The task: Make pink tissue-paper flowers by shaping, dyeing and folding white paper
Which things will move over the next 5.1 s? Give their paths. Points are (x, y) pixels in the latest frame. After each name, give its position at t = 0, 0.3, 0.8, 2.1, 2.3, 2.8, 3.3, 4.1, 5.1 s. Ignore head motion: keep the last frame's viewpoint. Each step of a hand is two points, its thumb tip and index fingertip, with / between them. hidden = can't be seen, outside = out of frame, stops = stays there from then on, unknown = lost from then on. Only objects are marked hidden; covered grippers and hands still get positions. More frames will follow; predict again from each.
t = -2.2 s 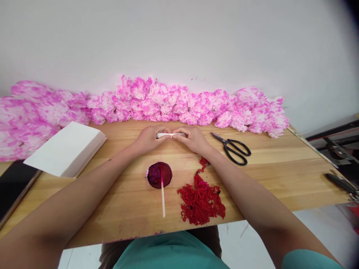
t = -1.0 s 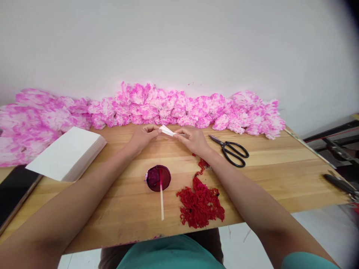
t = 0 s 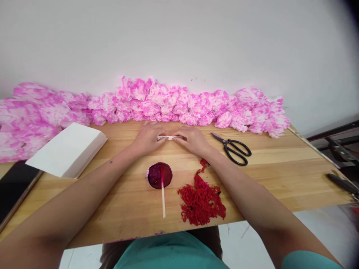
left hand: (167, 137)/(166, 138) (166, 139)/(165, 138) (168, 140)/(166, 138) (162, 135)/(159, 136) (163, 134)/(158, 136) (162, 133)/(156, 135) (165, 134)/(163, 135) (170, 139)/(168, 139) (164, 135)/(159, 137)
right hand: (173, 138)/(171, 137) (188, 116)/(177, 113) (174, 133)/(167, 122) (179, 135)/(173, 132) (178, 135)/(174, 133) (177, 133)/(176, 134) (176, 134)/(175, 135) (171, 138)/(173, 139) (174, 136)/(175, 137)

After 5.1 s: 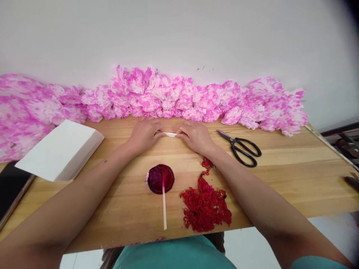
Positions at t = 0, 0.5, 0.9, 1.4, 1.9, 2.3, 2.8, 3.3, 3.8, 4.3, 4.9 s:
left hand: (166, 132)/(160, 135) (164, 132)/(159, 135) (166, 130)/(164, 131) (170, 133)/(171, 131) (171, 135)/(171, 135) (170, 134)/(168, 136) (172, 136)/(169, 137) (172, 136)/(171, 136) (171, 135)/(166, 137) (167, 133)/(163, 134) (163, 129)/(158, 133)

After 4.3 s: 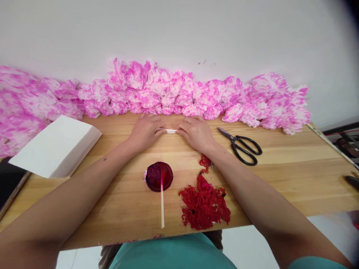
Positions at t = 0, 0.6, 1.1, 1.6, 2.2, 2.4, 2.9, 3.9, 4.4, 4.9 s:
right hand: (177, 129)/(178, 130) (178, 129)/(181, 128) (174, 132)/(177, 131) (170, 133)/(172, 132) (170, 133)/(170, 130) (169, 133)/(172, 133) (173, 131)/(175, 130) (179, 129)/(183, 129) (177, 129)/(180, 128) (172, 133)/(176, 132)

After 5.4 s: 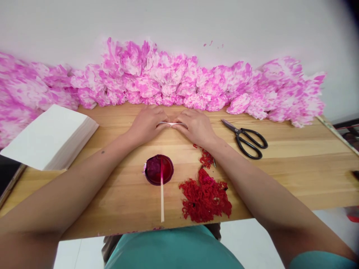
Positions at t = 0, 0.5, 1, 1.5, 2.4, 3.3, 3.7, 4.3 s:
left hand: (171, 124)/(167, 124) (170, 123)/(165, 124) (171, 126)/(164, 126) (166, 121)/(161, 122) (167, 122)/(162, 123) (157, 116)/(154, 118) (158, 116)/(154, 117) (163, 120)/(159, 122)
right hand: (172, 126)/(175, 124) (172, 125)/(175, 125) (170, 126)/(173, 126) (173, 125)/(176, 124) (174, 125)/(177, 123) (182, 119)/(183, 120) (179, 120)/(180, 117) (175, 124)/(178, 124)

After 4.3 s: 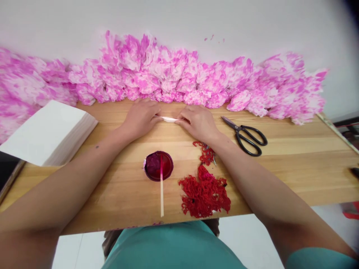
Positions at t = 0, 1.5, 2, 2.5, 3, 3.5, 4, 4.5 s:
left hand: (162, 117)/(159, 119) (170, 121)/(165, 122) (169, 120)/(165, 120) (167, 119)/(160, 120) (164, 115)/(157, 119) stops

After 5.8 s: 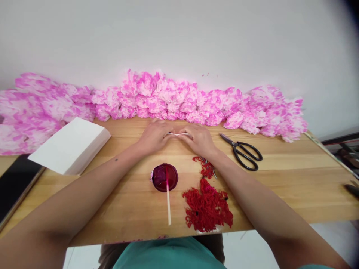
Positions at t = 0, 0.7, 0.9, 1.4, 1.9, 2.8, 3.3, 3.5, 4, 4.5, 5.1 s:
folded white tissue paper: (176, 134) (176, 126) (178, 127) (180, 124) (179, 123) (179, 127) (177, 126) (177, 128) (177, 128) stops
left hand: (175, 134)/(171, 136) (167, 124)/(168, 126) (169, 125)/(169, 128) (166, 123)/(167, 123) (164, 123)/(167, 122) (172, 128)/(175, 127) (171, 126)/(173, 127) stops
right hand: (177, 135)/(178, 135) (185, 127)/(184, 127) (183, 129)/(182, 124) (190, 126)/(188, 126) (188, 128)/(186, 122) (181, 132)/(180, 122) (182, 131)/(182, 118) (183, 130)/(182, 124) (186, 130)/(182, 127) stops

